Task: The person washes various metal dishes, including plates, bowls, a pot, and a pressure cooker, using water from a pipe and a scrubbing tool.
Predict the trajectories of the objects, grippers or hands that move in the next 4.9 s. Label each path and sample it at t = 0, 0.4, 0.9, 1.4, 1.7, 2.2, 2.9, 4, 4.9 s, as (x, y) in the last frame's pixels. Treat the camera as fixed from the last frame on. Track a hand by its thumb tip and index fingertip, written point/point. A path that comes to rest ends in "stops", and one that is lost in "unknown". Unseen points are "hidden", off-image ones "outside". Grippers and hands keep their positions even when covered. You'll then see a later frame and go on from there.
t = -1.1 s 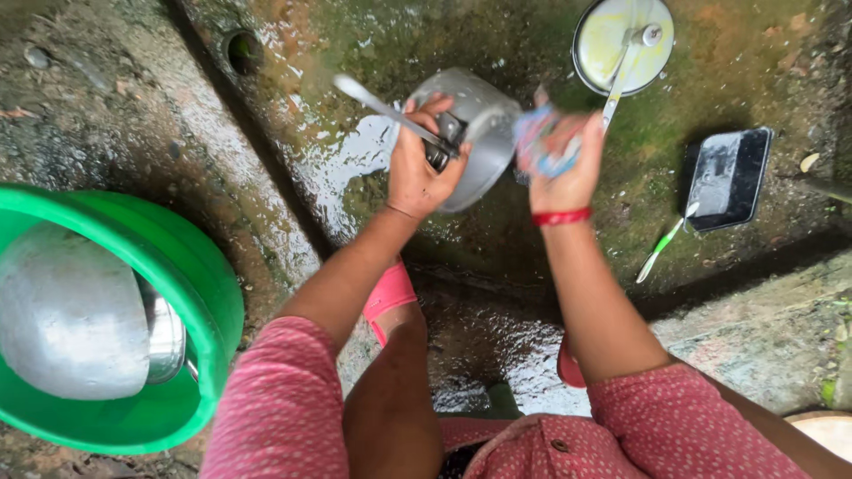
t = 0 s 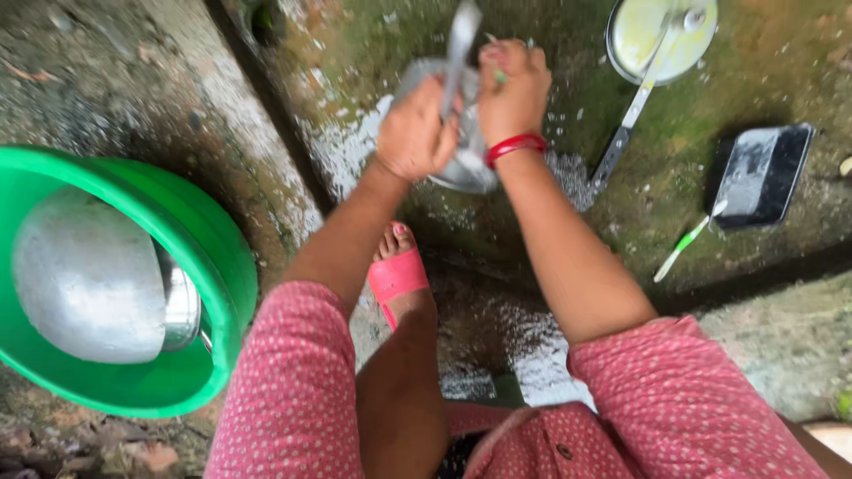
aluminium pressure cooker pot with long handle: (455, 126) (447, 126) (445, 130) (470, 144) (502, 133) (503, 122) (502, 130) (497, 130) (492, 139)
multicoloured scrubbing cloth: (497, 64) (492, 118) (495, 128) (524, 108) (542, 139) (540, 110) (544, 74) (491, 154) (552, 147)
left hand: (454, 116)/(456, 99) (469, 103)/(463, 82) (445, 122)/(402, 79) (494, 104)/(459, 83) (542, 77)/(468, 65) (523, 61)/(470, 60) (525, 83)/(467, 67) (465, 80)/(477, 121) (464, 81)/(475, 125)
right hand: (490, 66)/(494, 53) (482, 122)/(492, 104) (482, 141)/(489, 130) (517, 102)/(527, 92) (532, 142)/(535, 129) (534, 112)/(532, 103) (537, 76)/(541, 66) (481, 150)/(483, 138) (569, 100)/(575, 103)

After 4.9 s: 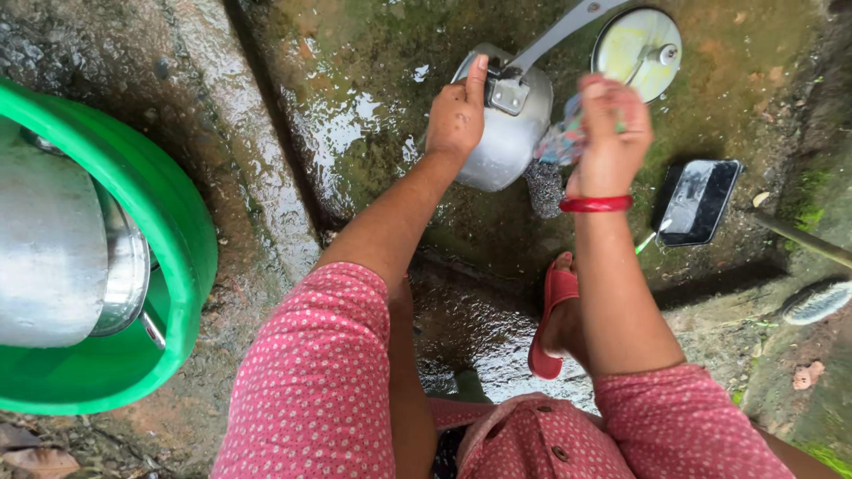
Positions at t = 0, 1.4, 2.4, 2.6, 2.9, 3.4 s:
aluminium pressure cooker pot with long handle: (498, 122) (486, 138) (508, 136) (523, 142) (529, 127) (533, 125)
multicoloured scrubbing cloth: (566, 133) (525, 148) (583, 140) (591, 131) (534, 169) (535, 146)
left hand: (481, 59)/(479, 107) (493, 126)/(466, 117) (432, 106)/(461, 116) (465, 121)/(451, 137) (510, 130)/(491, 82) (505, 190)/(491, 69)
right hand: (590, 88)/(593, 93) (527, 134)/(536, 122) (584, 120)/(587, 119) (592, 120)/(600, 111) (526, 168)/(545, 138) (533, 142)/(526, 120)

